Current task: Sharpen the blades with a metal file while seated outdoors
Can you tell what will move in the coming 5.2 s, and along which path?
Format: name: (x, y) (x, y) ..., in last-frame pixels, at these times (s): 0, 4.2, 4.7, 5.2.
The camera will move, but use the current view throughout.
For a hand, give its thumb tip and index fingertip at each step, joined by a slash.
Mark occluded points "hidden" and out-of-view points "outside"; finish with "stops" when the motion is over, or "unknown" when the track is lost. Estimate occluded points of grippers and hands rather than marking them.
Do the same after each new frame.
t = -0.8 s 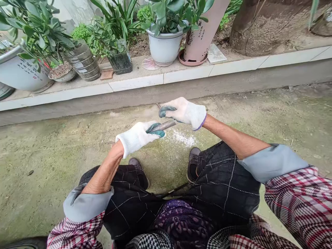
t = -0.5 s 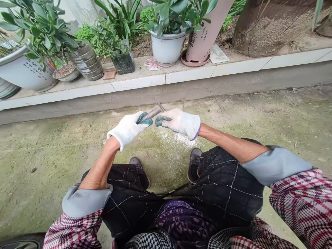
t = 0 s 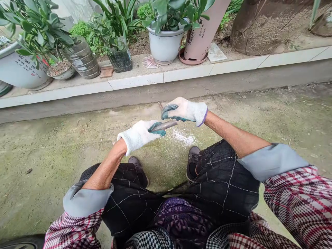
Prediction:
long grey metal bar: (163, 127) (145, 129) (159, 111) (160, 114)
short thin metal rod: (161, 107) (181, 144) stops
left hand: (162, 135)/(160, 132) (156, 129)/(155, 130) (160, 121)/(159, 123) (166, 129)/(168, 130)
right hand: (165, 117)/(163, 120) (167, 124)/(166, 125) (160, 119)/(157, 116) (163, 108)/(165, 112)

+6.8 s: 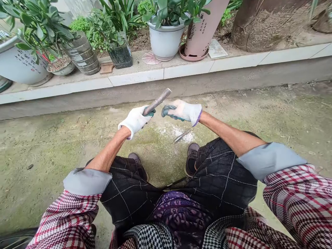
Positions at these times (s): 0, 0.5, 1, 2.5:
long grey metal bar: (155, 103) (166, 124) (156, 113) (156, 120)
left hand: (152, 115)/(152, 113) (154, 127)/(156, 126) (146, 119)/(146, 118) (147, 124)/(147, 124)
right hand: (167, 114)/(164, 118) (171, 115)/(170, 118) (165, 122)/(164, 125) (168, 120)/(166, 122)

